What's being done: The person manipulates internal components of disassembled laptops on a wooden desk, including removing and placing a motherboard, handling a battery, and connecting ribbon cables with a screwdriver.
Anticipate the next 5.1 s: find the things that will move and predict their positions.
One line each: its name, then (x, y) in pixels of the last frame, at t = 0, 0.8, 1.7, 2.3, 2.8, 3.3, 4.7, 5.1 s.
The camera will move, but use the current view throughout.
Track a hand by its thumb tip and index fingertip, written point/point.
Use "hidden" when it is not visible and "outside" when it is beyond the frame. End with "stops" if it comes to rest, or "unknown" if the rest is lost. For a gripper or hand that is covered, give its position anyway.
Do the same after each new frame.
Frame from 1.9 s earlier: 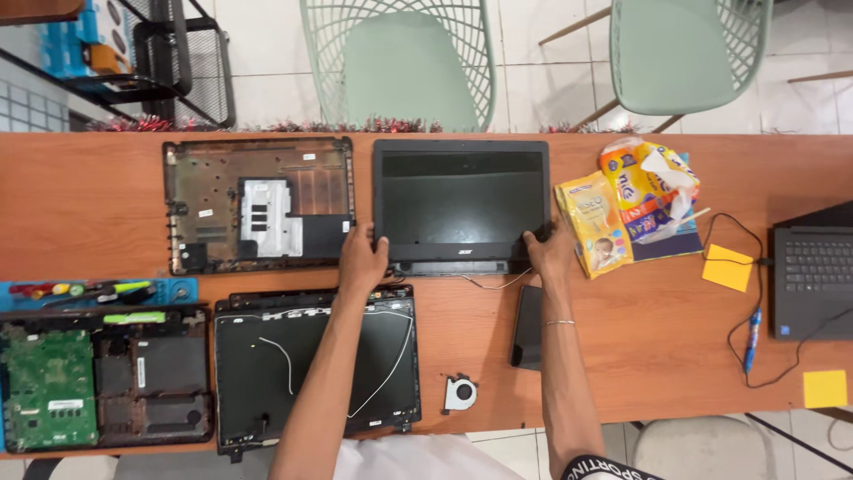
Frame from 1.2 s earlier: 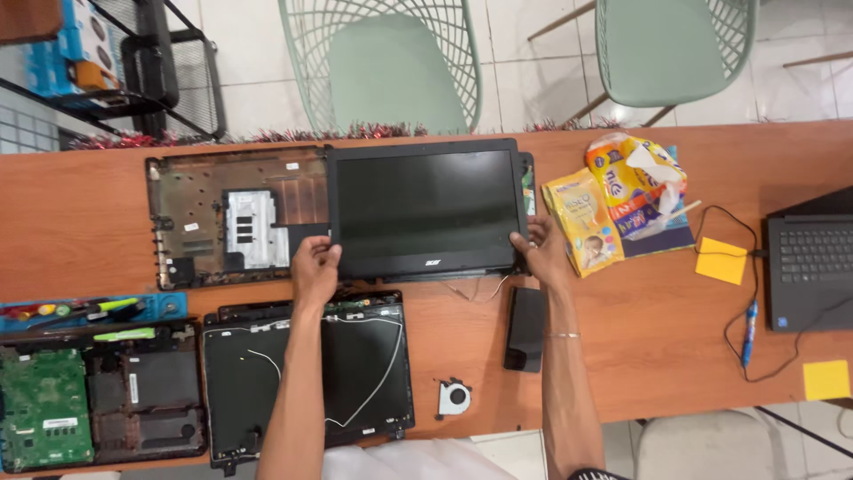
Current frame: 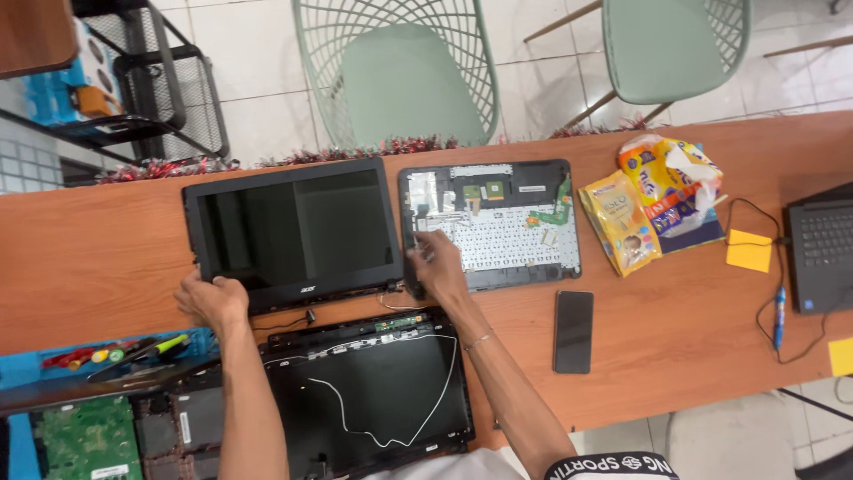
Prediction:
black laptop keyboard palmrest with silver backing: (489, 225) (503, 228) (475, 266) (452, 269) (456, 278) (455, 302) (379, 404) (367, 435)
left hand: (220, 280)/(195, 274) (449, 239)/(415, 225) (411, 269)/(387, 267) (380, 281)/(361, 278) (379, 288)/(365, 281) (376, 313)/(363, 305) (274, 405)/(279, 391) (260, 452)/(266, 431)
right hand: (409, 252)/(413, 233) (578, 249)/(595, 239) (561, 279)/(565, 263) (549, 286)/(553, 271) (554, 282)/(554, 273) (550, 289)/(544, 284) (466, 420)/(479, 381) (452, 457)/(462, 413)

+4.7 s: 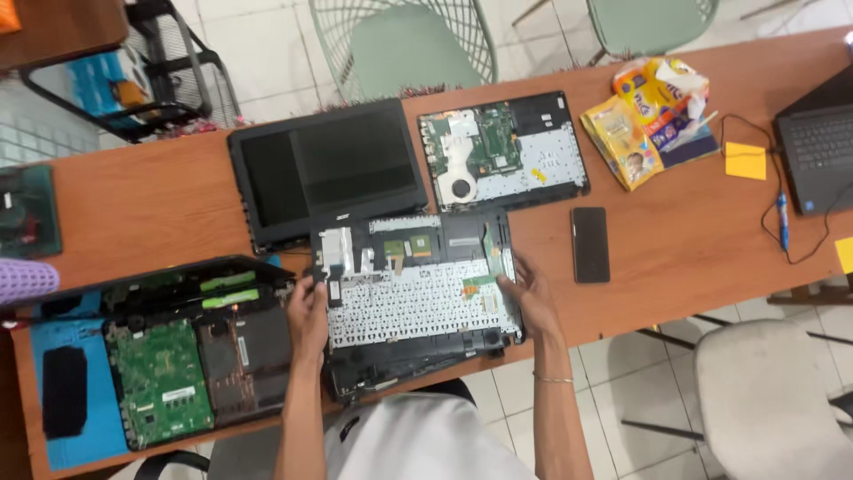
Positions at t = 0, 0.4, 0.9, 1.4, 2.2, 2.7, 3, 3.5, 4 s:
black laptop keyboard palmrest with silver backing: (416, 284) (406, 315) (381, 317) (376, 310) (375, 310) (368, 314) stops
small green L-shaped circuit board: (493, 276) (493, 276) (493, 276) (493, 276) (454, 292) (442, 299) (401, 310) (349, 334) (299, 336)
left hand: (323, 280)/(325, 273) (313, 318)/(315, 308) (297, 330)/(288, 320) (296, 320)/(283, 312) (309, 341)/(277, 323) (319, 344)/(304, 329) (344, 343)/(343, 330) (280, 336)/(287, 327) (238, 324)/(244, 319)
right hand: (499, 277)/(508, 247) (489, 312)/(494, 278) (456, 306)/(464, 273) (451, 303)/(458, 277) (451, 305)/(463, 286) (441, 311)/(447, 300) (396, 320)/(396, 301) (336, 315)/(331, 300) (299, 346)/(303, 334)

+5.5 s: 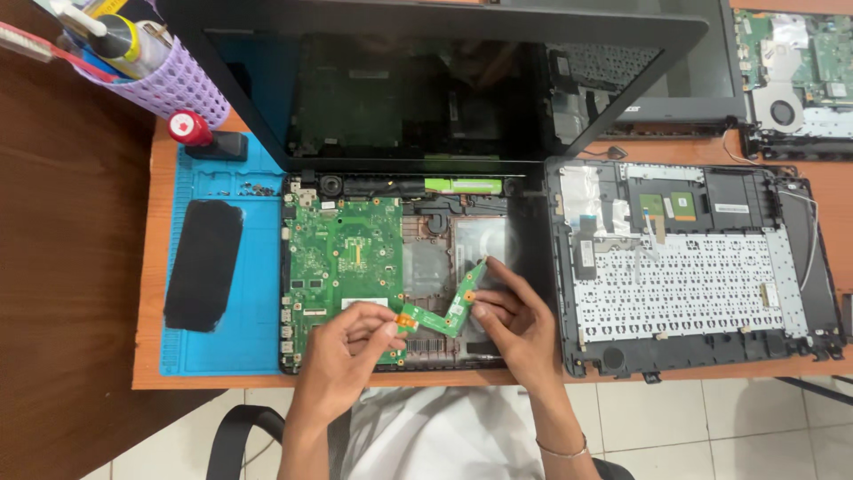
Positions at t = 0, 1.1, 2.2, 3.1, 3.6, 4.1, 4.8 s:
black laptop keyboard palmrest with silver backing: (680, 267) (680, 267) (680, 267) (680, 267) (673, 276) (680, 270) (738, 272)
small green L-shaped circuit board: (449, 324) (473, 328) (476, 313) hidden hidden (524, 288) (524, 288)
left hand: (394, 327)/(396, 320) (292, 286)/(277, 262) (296, 223)/(288, 218) (545, 265)/(536, 235) (526, 255)/(512, 235) (535, 252)/(510, 239) (658, 256)/(633, 256)
right hand: (475, 311)/(490, 262) (477, 316)/(494, 267) (481, 303)/(498, 260) (757, 293)/(759, 277) (850, 275)/(843, 264) outside/(852, 255) outside/(852, 248)

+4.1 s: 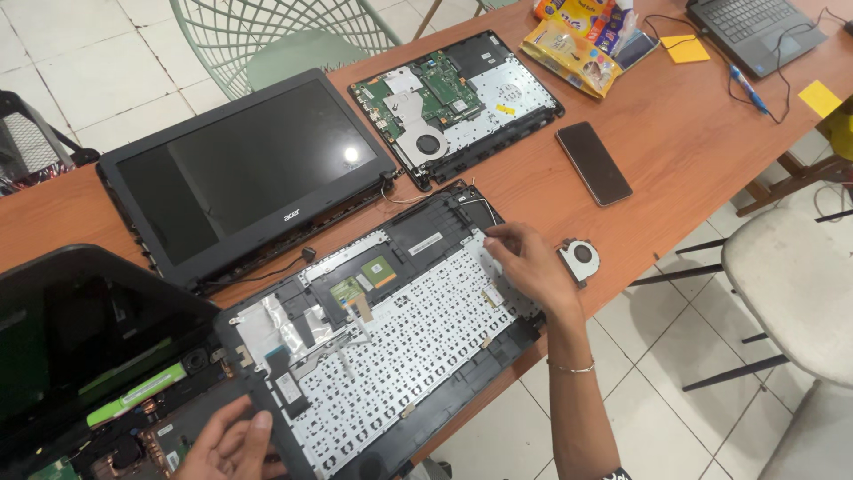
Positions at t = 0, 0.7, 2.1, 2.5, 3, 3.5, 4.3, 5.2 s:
black laptop keyboard palmrest with silver backing: (380, 340) (411, 316) (406, 329) (407, 324) (406, 316) (412, 285) stops
small green L-shaped circuit board: (169, 447) (169, 447) (169, 447) (169, 447) (169, 447) (169, 447) outside outside
left hand: (264, 411)/(249, 407) (301, 378)/(298, 383) (302, 393)/(284, 364) (301, 389)/(286, 365) (288, 388)/(266, 357) outside outside outside
right hand: (488, 242)/(491, 234) (497, 225)/(502, 219) (490, 213)/(495, 220) (490, 211)/(494, 218) (473, 227)/(492, 203) (304, 391)/(305, 367) outside outside

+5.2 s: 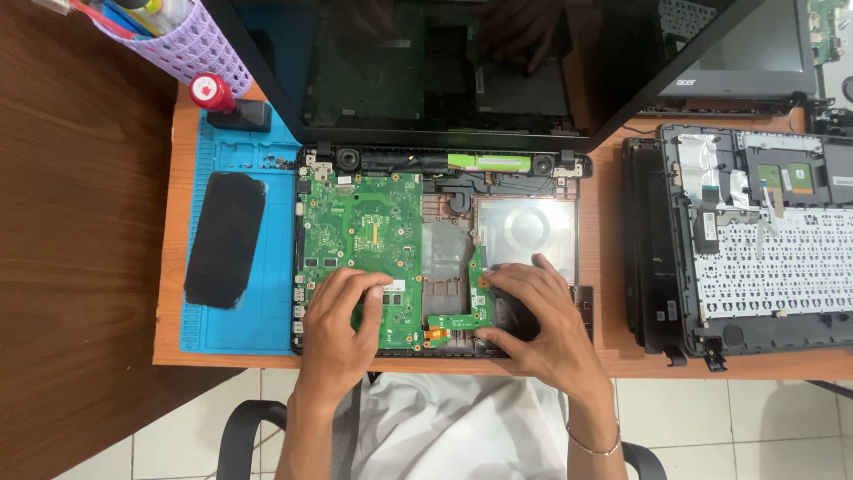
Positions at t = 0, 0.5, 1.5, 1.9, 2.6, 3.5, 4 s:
left hand: (377, 288)/(384, 279) (377, 288)/(384, 281) (381, 292)/(385, 281) (388, 309)/(401, 297) (404, 311)/(423, 306) (393, 310)/(414, 299) (398, 379)/(412, 347)

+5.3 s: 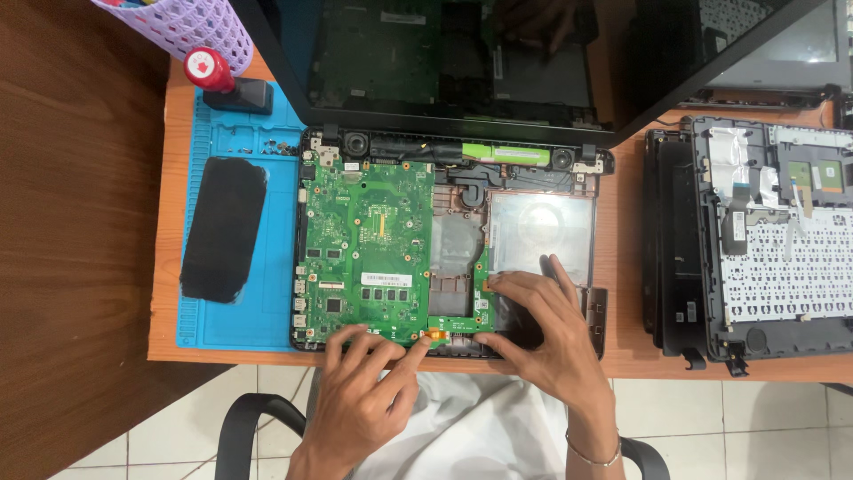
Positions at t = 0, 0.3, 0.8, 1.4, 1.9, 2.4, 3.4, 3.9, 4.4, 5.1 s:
left hand: (407, 375)/(421, 343) (414, 374)/(432, 340) (414, 375)/(429, 337) (418, 372)/(431, 339) (427, 358)/(430, 333) (432, 342)/(428, 330) stops

